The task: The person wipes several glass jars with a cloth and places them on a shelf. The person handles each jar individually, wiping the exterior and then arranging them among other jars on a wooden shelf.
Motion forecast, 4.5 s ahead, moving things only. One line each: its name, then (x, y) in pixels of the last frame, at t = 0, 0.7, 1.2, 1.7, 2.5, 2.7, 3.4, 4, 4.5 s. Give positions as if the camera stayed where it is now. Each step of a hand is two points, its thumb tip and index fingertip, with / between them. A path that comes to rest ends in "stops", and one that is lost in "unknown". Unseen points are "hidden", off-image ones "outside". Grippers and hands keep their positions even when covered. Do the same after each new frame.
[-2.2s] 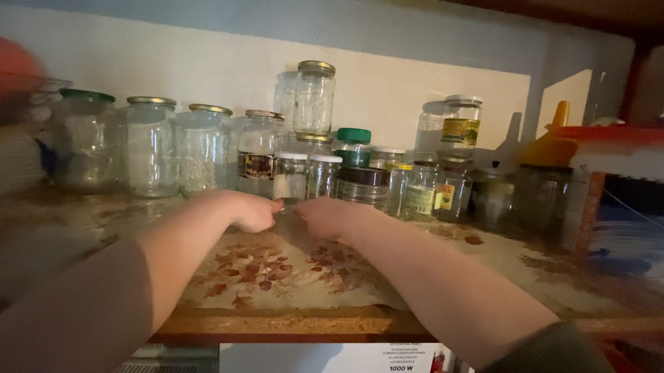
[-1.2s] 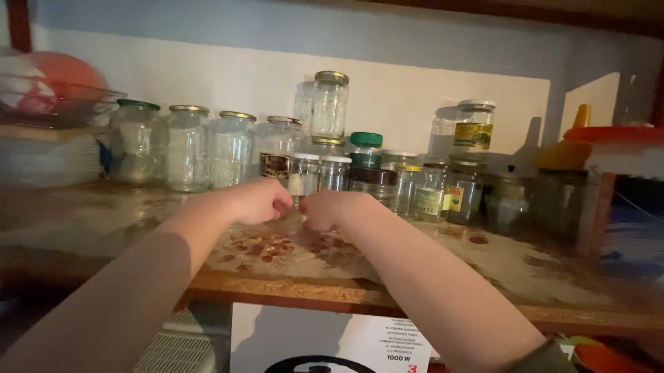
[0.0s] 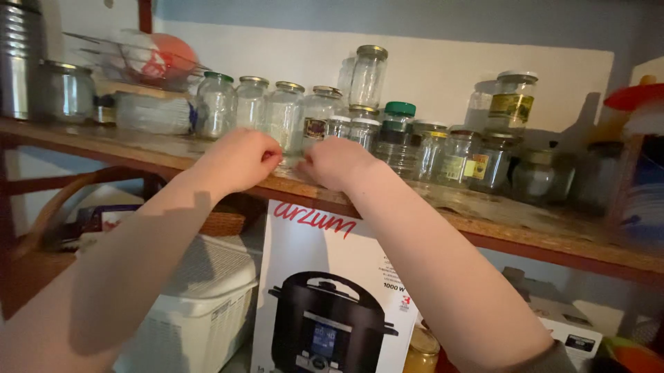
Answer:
left hand: (276, 155)/(271, 169) (242, 206)/(235, 215) (199, 272)/(197, 278) outside unknown
right hand: (301, 164)/(314, 167) (286, 204)/(296, 203) (252, 249)/(265, 247) (163, 350)/(191, 336) unknown

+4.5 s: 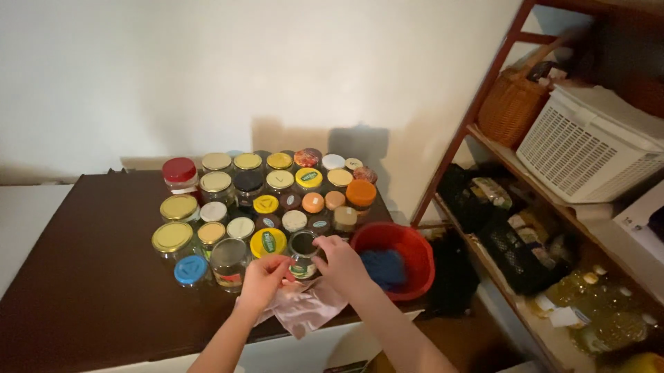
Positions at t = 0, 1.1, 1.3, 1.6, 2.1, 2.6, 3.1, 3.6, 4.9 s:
lidless glass jar with green label: (303, 255) (303, 257) (304, 255) (306, 251) (293, 263) (287, 277) (284, 277) (285, 279) (275, 279)
pale pink cloth: (306, 308) (306, 308) (306, 308) (306, 308) (306, 308) (306, 308) (299, 319) (321, 310) (283, 287)
left hand: (288, 261)/(296, 267) (282, 264)/(287, 272) (281, 266)/(287, 272) (279, 266)/(274, 262) (265, 266)/(273, 251) (259, 280)/(257, 263) (258, 279)/(260, 260) (267, 285)/(262, 258) (284, 284)/(285, 251)
right hand: (316, 259)/(316, 248) (303, 263)/(307, 260) (310, 261)/(313, 260) (319, 256)/(322, 257) (321, 264)/(322, 265) (314, 296)/(328, 281) (308, 303)/(322, 294) (342, 309)/(338, 305) (280, 276)/(280, 257)

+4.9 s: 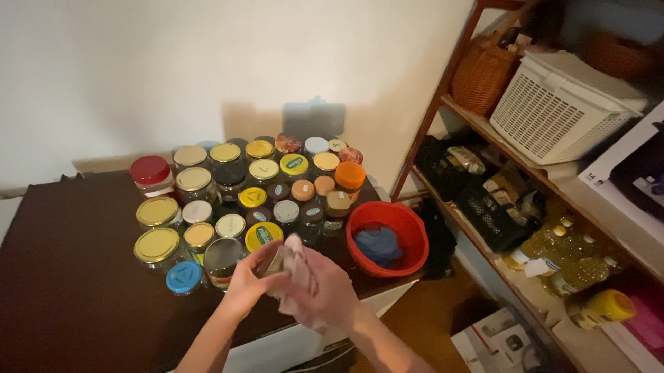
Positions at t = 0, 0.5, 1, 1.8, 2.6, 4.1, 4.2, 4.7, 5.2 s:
lidless glass jar with green label: (278, 271) (290, 281) (299, 265) (284, 230) (289, 254) (297, 255) (295, 255) (306, 260) (302, 263)
pale pink cloth: (300, 282) (322, 291) (315, 255) (320, 253) (320, 257) (328, 270) (326, 270) (334, 281) (333, 266)
left hand: (289, 275)/(283, 242) (282, 276)/(284, 243) (268, 254)/(271, 241) (265, 233)/(252, 226) (283, 263)/(266, 232) (287, 255)/(283, 248) (284, 253)/(284, 252) (304, 276)/(279, 236) (286, 252)/(290, 257)
right hand: (291, 270)/(286, 250) (304, 267)/(292, 260) (320, 239)/(302, 238) (329, 251)/(329, 237) (326, 227)/(313, 243) (335, 235)/(330, 247) (336, 236)/(329, 248) (343, 234)/(344, 253) (339, 235)/(341, 255)

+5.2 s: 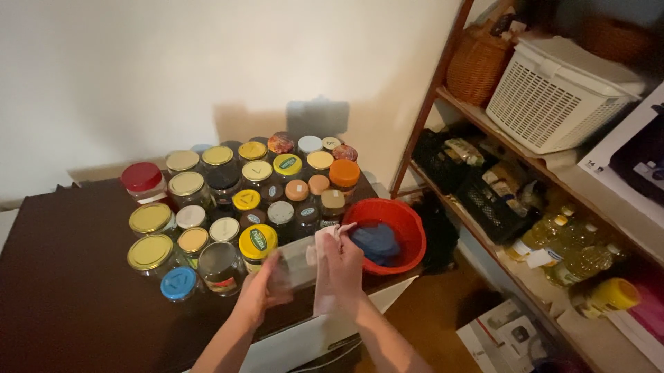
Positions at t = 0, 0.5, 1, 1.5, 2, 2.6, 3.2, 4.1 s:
lidless glass jar with green label: (295, 265) (299, 254) (280, 268) (302, 267) (297, 261) (284, 254) (286, 263) (278, 250)
pale pink cloth: (326, 267) (355, 226) (326, 251) (356, 243) (340, 281) (334, 277) (323, 273) (314, 295)
left hand: (277, 256)/(283, 260) (283, 253)/(280, 247) (287, 263)/(282, 249) (287, 281)/(279, 241) (280, 270)/(273, 236) (278, 262)/(253, 234) (263, 250)/(272, 259) (295, 265)/(258, 237)
right hand: (330, 236)/(333, 255) (354, 240)/(351, 236) (300, 265)/(293, 246) (299, 240)/(296, 250) (320, 245)/(305, 253) (333, 230)/(329, 235) (322, 243)/(317, 259) (333, 250)/(325, 257)

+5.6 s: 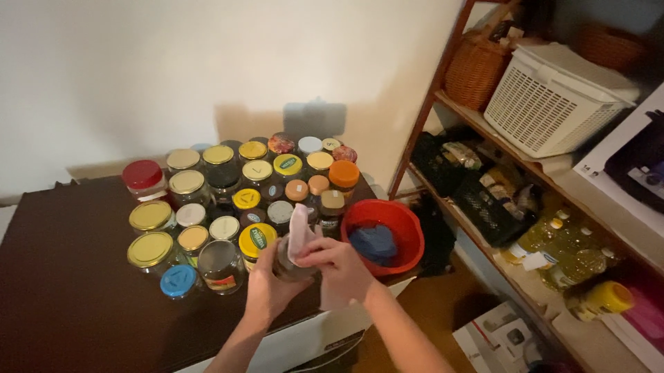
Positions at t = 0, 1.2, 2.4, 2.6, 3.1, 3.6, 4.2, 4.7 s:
lidless glass jar with green label: (290, 260) (285, 276) (293, 247) (291, 250) (292, 262) (277, 248) (274, 250) (278, 254)
pale pink cloth: (311, 249) (310, 252) (310, 285) (314, 281) (341, 276) (320, 273) (314, 266) (317, 262)
left hand: (313, 277)/(289, 242) (308, 279)/(295, 253) (308, 267)/(291, 247) (301, 276)/(287, 248) (271, 262)/(279, 248) (261, 248)/(273, 240) (266, 254)/(271, 243) (259, 249)/(259, 237)
right hand: (311, 260)/(297, 262) (293, 275)/(278, 262) (323, 258)/(325, 235) (325, 243)/(316, 230) (324, 242)/(314, 231) (317, 274)/(322, 231) (317, 265)/(317, 244) (314, 260)/(310, 241)

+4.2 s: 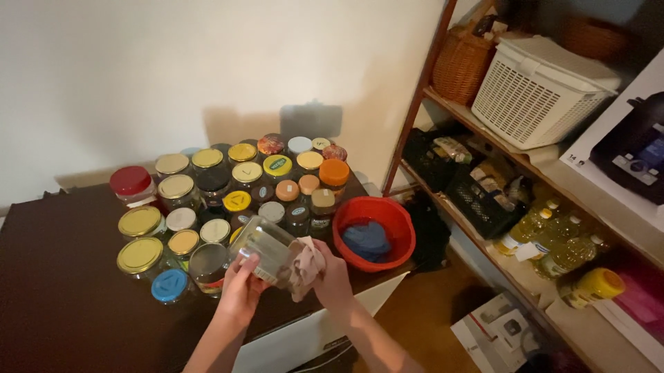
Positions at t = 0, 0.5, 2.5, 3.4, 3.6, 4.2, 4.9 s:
lidless glass jar with green label: (265, 252) (268, 256) (263, 244) (280, 243) (292, 243) (294, 249) (281, 247)
pale pink cloth: (304, 266) (307, 262) (293, 268) (323, 261) (310, 216) (310, 237) (333, 264)
left hand: (256, 256)/(261, 245) (249, 252)/(249, 240) (256, 257)/(270, 239) (300, 271)/(263, 226) (309, 275)/(280, 232) (309, 280)/(279, 234) (300, 270)/(267, 234)
right hand: (308, 265)/(306, 244) (304, 260)/(299, 242) (293, 255)/(299, 255) (333, 251)/(337, 241) (310, 217)/(318, 203) (315, 237)/(309, 223) (337, 263)/(334, 256)

